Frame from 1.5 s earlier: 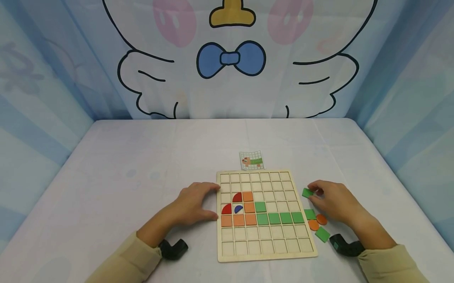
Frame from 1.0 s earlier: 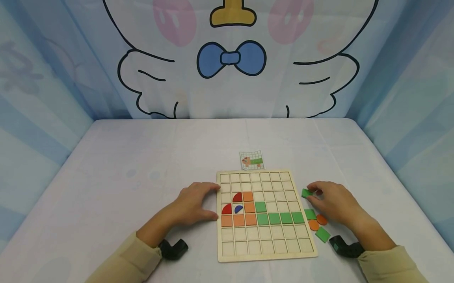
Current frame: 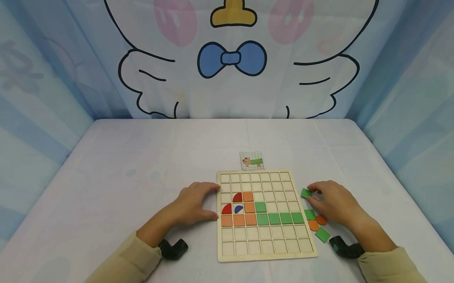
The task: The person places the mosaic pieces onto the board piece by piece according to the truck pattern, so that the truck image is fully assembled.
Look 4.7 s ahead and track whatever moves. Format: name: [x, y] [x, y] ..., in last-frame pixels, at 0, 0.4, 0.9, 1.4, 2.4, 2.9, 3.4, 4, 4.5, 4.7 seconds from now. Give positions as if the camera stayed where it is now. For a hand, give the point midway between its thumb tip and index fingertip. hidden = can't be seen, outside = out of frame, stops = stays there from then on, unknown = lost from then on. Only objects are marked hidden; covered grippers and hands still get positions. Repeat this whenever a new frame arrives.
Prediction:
green square tile: [306, 193] [300, 195] [292, 202] [283, 209] [274, 207] stops
right hand: [307, 194] [301, 196] [292, 201] [283, 208] [276, 206] [274, 204] [273, 205] [290, 194] [303, 199] [307, 203]

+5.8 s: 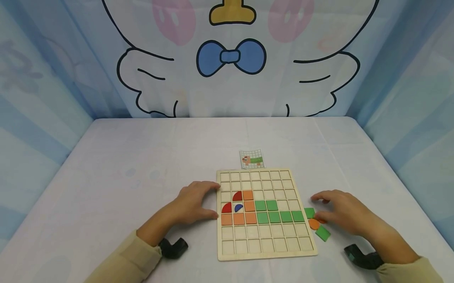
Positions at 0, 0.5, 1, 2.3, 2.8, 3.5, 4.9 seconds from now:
green square tile: [310, 213] [309, 208] [309, 204] [308, 202] [303, 201] [294, 203] [283, 204]
right hand: [312, 207] [309, 207] [309, 204] [308, 203] [304, 201] [295, 203] [285, 203]

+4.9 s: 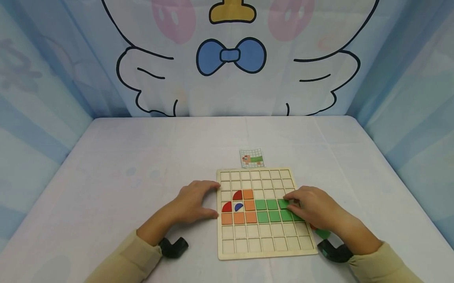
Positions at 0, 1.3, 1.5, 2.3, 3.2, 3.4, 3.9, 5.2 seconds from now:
green square tile: [323, 233] [323, 233] [323, 233] [323, 233] [323, 233] [323, 233] [322, 231] [318, 222]
orange round tile: [314, 224] [314, 224] [314, 224] [314, 224] [314, 224] [314, 224] [314, 224] [311, 214]
right hand: [285, 202] [284, 201] [285, 201] [299, 201] [311, 209] [315, 212] [317, 221] [318, 221]

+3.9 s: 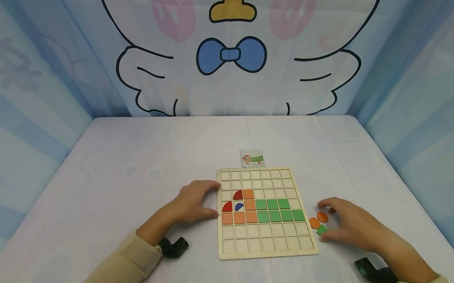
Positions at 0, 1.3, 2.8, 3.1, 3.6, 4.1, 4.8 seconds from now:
green square tile: [322, 230] [319, 221] [313, 208] [303, 206] [297, 204] [294, 203] [293, 203]
orange round tile: [315, 223] [311, 213] [309, 209] stops
right hand: [317, 221] [319, 221] [311, 209] [302, 206] [297, 203] stops

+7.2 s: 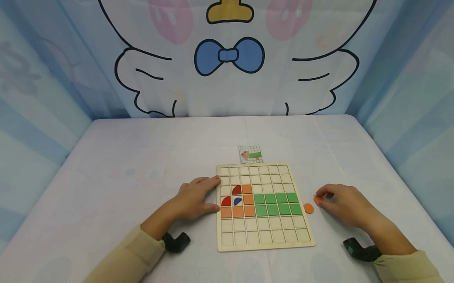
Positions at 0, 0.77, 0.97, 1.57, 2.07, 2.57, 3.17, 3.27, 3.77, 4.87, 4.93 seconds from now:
orange round tile: [319, 200] [305, 205] [298, 211] [292, 218] [289, 220] stops
right hand: [317, 199] [303, 204] [296, 210] [289, 217] [287, 220] [287, 221] [286, 222] [286, 222] [287, 215] [306, 205] [306, 205]

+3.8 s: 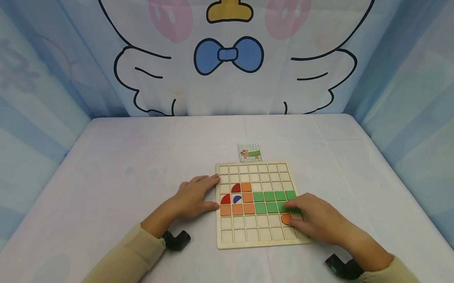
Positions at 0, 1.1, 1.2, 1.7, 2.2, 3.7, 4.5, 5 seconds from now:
orange round tile: hidden [306, 205] [307, 205] [306, 201] [282, 205] [239, 225] stops
right hand: [286, 213] [304, 203] [304, 203] [304, 200] [281, 204] [240, 224] [237, 224] [238, 221]

